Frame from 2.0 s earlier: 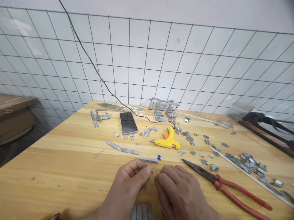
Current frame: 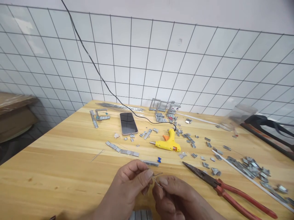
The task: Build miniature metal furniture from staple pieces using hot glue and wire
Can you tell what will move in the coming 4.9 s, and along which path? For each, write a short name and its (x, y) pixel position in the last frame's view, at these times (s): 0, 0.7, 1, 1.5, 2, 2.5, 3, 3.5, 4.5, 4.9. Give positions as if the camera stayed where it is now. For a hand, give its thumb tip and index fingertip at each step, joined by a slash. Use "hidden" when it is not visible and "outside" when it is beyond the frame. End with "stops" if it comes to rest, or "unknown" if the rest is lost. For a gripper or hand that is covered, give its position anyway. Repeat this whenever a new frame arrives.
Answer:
thin wire cross: (154, 177) (153, 178) (152, 177) (153, 176) (154, 180) (152, 177) (154, 176) (136, 155) (137, 174) (144, 185)
small pile of staple pieces: hidden hidden hidden hidden hidden hidden hidden outside outside (196, 206)
left hand: (154, 169)/(149, 177) (154, 171)/(147, 179) (152, 168)/(146, 177) (153, 168)/(147, 179) (157, 172)/(151, 183) (152, 170)/(147, 180) (155, 165)/(155, 180) (136, 153)/(131, 163) (140, 172)/(133, 177) (148, 183)/(142, 188)
right hand: (159, 178)/(160, 198) (159, 189)/(159, 201) (156, 184)/(158, 199) (155, 185)/(156, 193) (149, 184)/(160, 201) (149, 182)/(150, 192) (153, 178)/(157, 191) (162, 185)/(160, 193) outside (196, 212)/(189, 212)

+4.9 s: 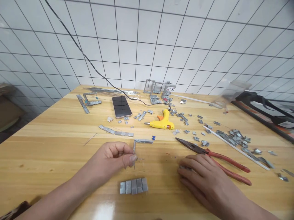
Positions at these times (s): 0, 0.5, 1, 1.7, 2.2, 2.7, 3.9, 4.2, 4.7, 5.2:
thin wire cross: (136, 159) (162, 166) (160, 166) (159, 165) (159, 165) (160, 166) (166, 161) (165, 162) (163, 163) (162, 165)
left hand: (140, 157)/(135, 162) (164, 164)/(158, 174) (145, 159)/(146, 170) (145, 164)/(148, 173) (142, 168)/(147, 173) (152, 162)/(151, 175) (151, 159)/(161, 156) (155, 163)/(160, 168) (158, 159)/(155, 171) (152, 159)/(150, 174)
right hand: (184, 176)/(178, 176) (167, 166)/(164, 169) (165, 163)/(164, 170) (165, 162)/(164, 169) (164, 161)/(164, 169) (166, 163)/(166, 170) (174, 160)/(167, 163) (175, 161)/(167, 163) (171, 162)/(165, 166) (173, 163)/(164, 173)

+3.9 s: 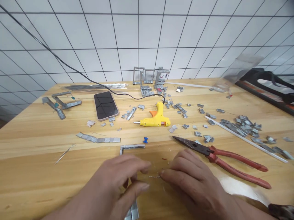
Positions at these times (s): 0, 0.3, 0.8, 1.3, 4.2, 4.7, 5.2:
thin wire cross: (159, 177) (158, 179) (155, 181) (154, 184) (149, 173) stops
left hand: (139, 177)/(152, 173) (145, 183)/(152, 188) (148, 178)/(146, 192) (141, 177)/(140, 197) (144, 198)/(149, 194) unknown
right hand: (170, 177)/(161, 179) (171, 181)/(161, 180) (165, 180)/(159, 184) (167, 186)/(158, 192) (154, 168)/(154, 177) stops

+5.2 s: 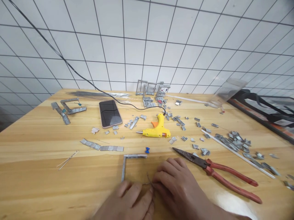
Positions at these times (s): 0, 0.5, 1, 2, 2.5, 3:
right hand: (155, 179)/(156, 189) (165, 172)/(162, 179) (158, 182)/(159, 191) (167, 172)/(164, 178) (153, 199)/(150, 177) (156, 192)/(147, 179)

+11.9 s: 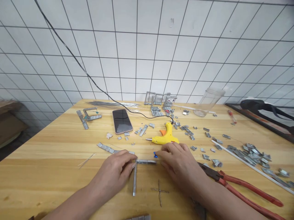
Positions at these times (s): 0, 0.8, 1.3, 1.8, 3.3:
left hand: (132, 161)/(138, 164) (130, 163)/(141, 165) (130, 165)/(140, 169) (132, 160)/(140, 162) (131, 160)/(136, 170)
right hand: (164, 159)/(158, 159) (214, 156)/(206, 157) (201, 161)/(194, 164) (147, 164)/(145, 162) (144, 164)/(142, 167)

